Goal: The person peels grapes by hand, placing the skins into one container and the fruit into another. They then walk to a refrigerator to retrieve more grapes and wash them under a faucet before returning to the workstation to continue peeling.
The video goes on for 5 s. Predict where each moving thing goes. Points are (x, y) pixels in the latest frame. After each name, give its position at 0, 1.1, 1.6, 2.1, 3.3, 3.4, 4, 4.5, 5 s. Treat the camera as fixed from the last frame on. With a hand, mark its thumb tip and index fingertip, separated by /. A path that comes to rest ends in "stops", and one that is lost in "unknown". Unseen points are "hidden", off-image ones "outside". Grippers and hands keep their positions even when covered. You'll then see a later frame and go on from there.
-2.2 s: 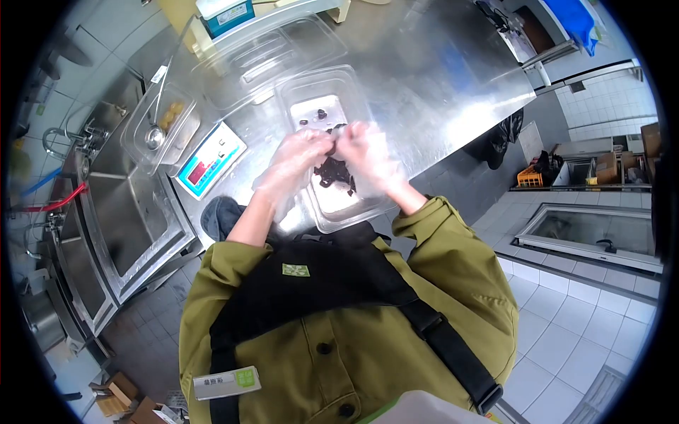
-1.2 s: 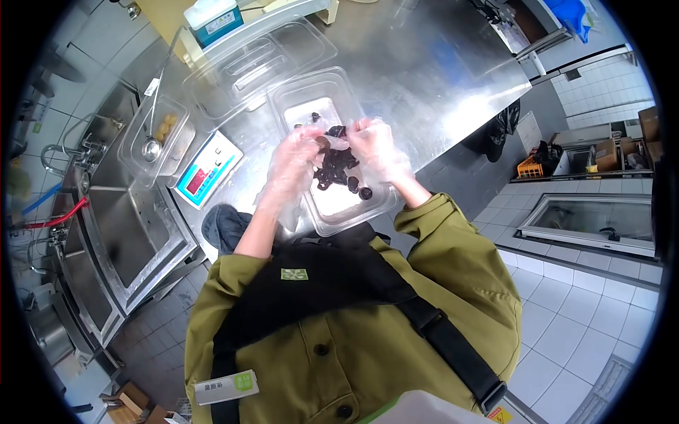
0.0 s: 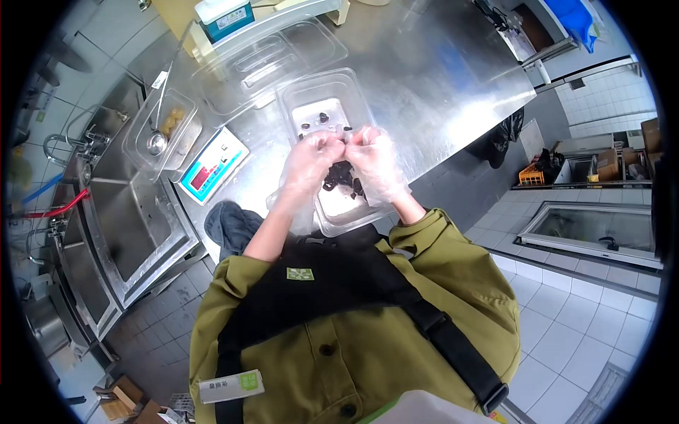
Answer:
grape: (344, 141) (336, 140) (327, 141) hidden hidden hidden hidden hidden hidden
left hand: (339, 148)/(339, 142) (328, 140)/(337, 133) (322, 144)/(324, 130) (151, 131)/(145, 128) (331, 147)/(336, 141) (324, 151)/(331, 138) (336, 148)/(340, 140) (324, 143)/(327, 130) (333, 144)/(336, 136)
right hand: (351, 147)/(351, 147) (350, 137)/(349, 138) (369, 133)/(360, 133) (323, 143)/(323, 141) (342, 139)/(346, 139) (345, 137)/(348, 135) (337, 146)/(345, 146) (344, 142)/(341, 143) (347, 138)/(347, 143)

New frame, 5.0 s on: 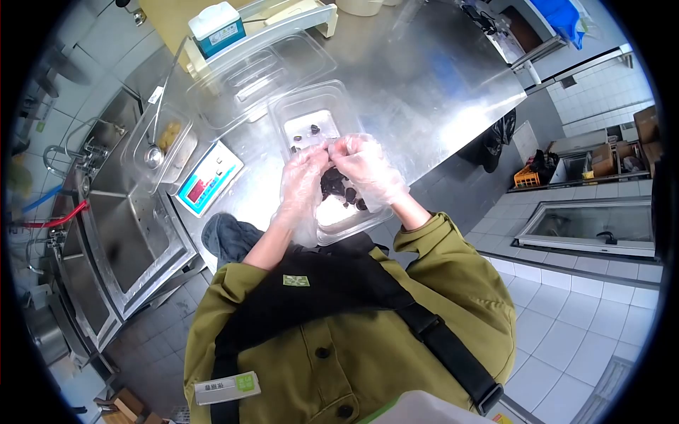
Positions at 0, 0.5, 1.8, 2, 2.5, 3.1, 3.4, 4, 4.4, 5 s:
grape: (325, 152) (320, 156) (313, 152) (209, 137) hidden hidden hidden hidden hidden hidden
left hand: (322, 155)/(326, 147) (313, 149)/(320, 143) (313, 151)/(315, 142) (210, 140)/(207, 130) (211, 136)/(218, 124) (314, 145)/(322, 145) (318, 152)/(321, 147) (308, 152)/(310, 143) (320, 156)/(322, 138) (325, 157)/(323, 139)
right hand: (336, 149)/(336, 153) (348, 147)/(346, 146) (354, 146)/(352, 144) (352, 152)/(351, 155) (295, 151)/(301, 150) (325, 151)/(319, 142) (318, 154)/(321, 152) (337, 139)/(340, 143) (329, 150)/(330, 148) (338, 150)/(341, 152)

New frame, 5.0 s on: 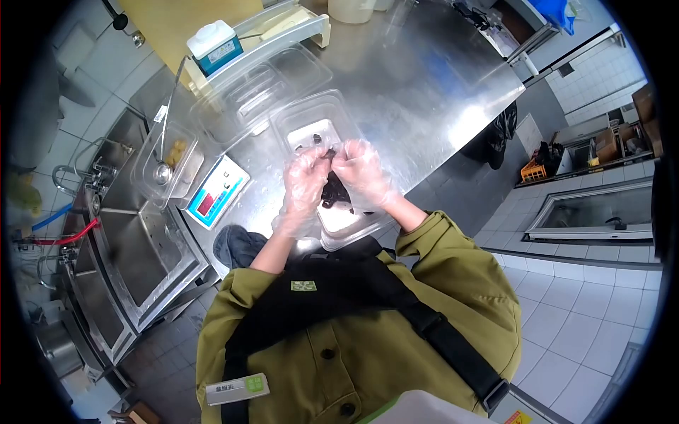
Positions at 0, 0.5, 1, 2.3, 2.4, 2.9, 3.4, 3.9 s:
grape: (329, 155) (313, 160) (326, 168) hidden hidden hidden hidden hidden
grape: (367, 209) (367, 209) hidden hidden (340, 180) (329, 167) (319, 159) (327, 158)
left hand: (327, 164)/(324, 147) (309, 166)/(313, 152) (328, 176)/(329, 162) (222, 159)/(220, 142) (293, 172)/(295, 162) (329, 169)/(333, 164) (315, 160)/(318, 149) (319, 153)/(330, 148)
right hand: (339, 157)/(342, 159) (346, 163)/(346, 168) (335, 165)/(338, 167) (359, 208)/(363, 203) (341, 192)/(346, 191) (330, 172)/(336, 169) (329, 160)/(330, 162) (339, 157)/(340, 159)

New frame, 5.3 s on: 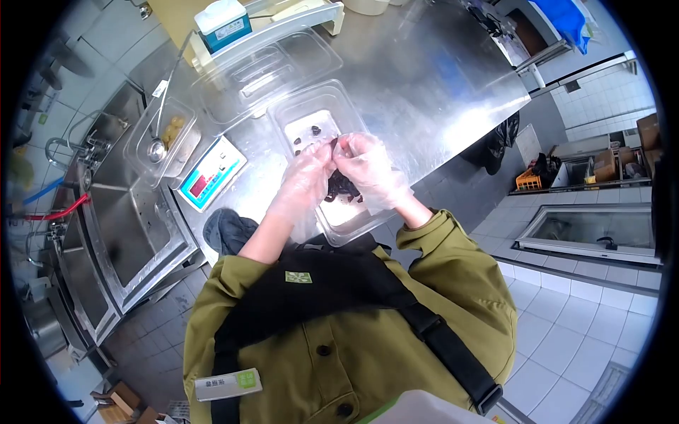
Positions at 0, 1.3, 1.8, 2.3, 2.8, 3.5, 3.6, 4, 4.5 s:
grape: hidden hidden hidden (324, 149) (337, 156) (329, 157) (326, 158) (331, 154) (329, 161)
left hand: (328, 147)/(334, 140) (329, 142)/(340, 136) (155, 121)/(152, 116) (320, 151)/(329, 144) (335, 166)/(341, 163) (323, 155)/(333, 145) (317, 154)/(327, 143) (328, 157)/(333, 152) (323, 152)/(334, 150)
right hand: (339, 152)/(342, 150) (336, 143)/(337, 140) (321, 173)/(315, 170) (329, 160)/(325, 158) (342, 139)/(346, 146) (340, 154)/(341, 157) (346, 150)/(345, 154) (336, 163)/(338, 158) (355, 149)/(351, 154)

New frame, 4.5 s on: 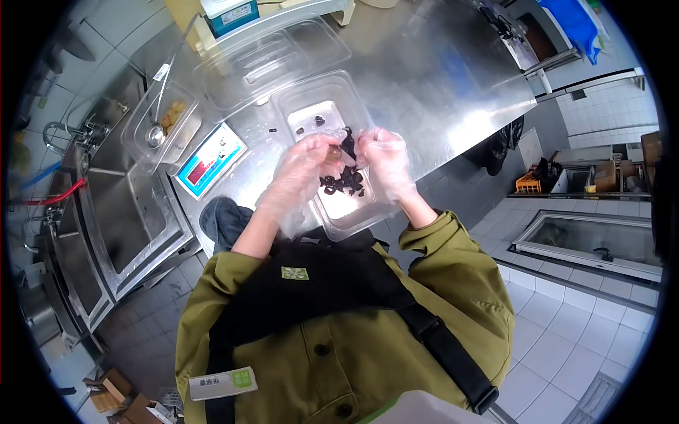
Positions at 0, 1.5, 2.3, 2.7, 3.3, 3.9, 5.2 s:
left hand: (328, 144)/(339, 142) (334, 149)/(337, 138) (338, 157)/(344, 154) (330, 141)/(334, 132) (151, 102)/(149, 96) (322, 132)/(332, 131) (319, 126)/(329, 123)
right hand: (361, 143)/(356, 148) (346, 153)/(349, 147) (350, 148)/(353, 152) (353, 153)/(354, 155) (336, 136)/(333, 132) (333, 140)/(332, 143) (338, 134)/(335, 133)

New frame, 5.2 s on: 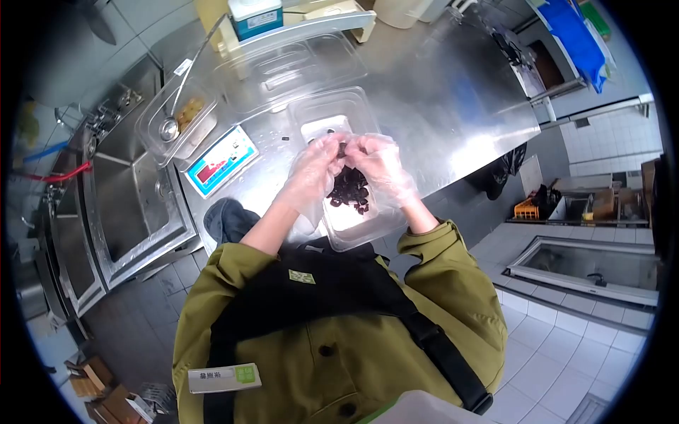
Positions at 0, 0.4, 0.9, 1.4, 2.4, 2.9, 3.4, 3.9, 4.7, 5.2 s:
grape: (342, 149) (352, 151) (343, 152) (348, 154) (347, 153) (193, 110) hidden hidden hidden hidden
left hand: (335, 139)/(344, 138) (351, 151)/(354, 147) (338, 142)/(349, 142) (347, 155)/(347, 155) (342, 156)/(349, 148) (191, 113)/(189, 101) (199, 118)/(210, 113) (348, 156)/(348, 160) (327, 143)/(333, 135) (335, 155)/(343, 148)
right hand: (352, 148)/(349, 147) (355, 156)/(359, 157) (358, 153)/(356, 148) (361, 153)/(365, 157) (359, 156)/(358, 159) (379, 163)/(378, 165) (346, 150)/(343, 145) (351, 153)/(357, 160) (351, 163)/(350, 161) (173, 139)/(180, 135)

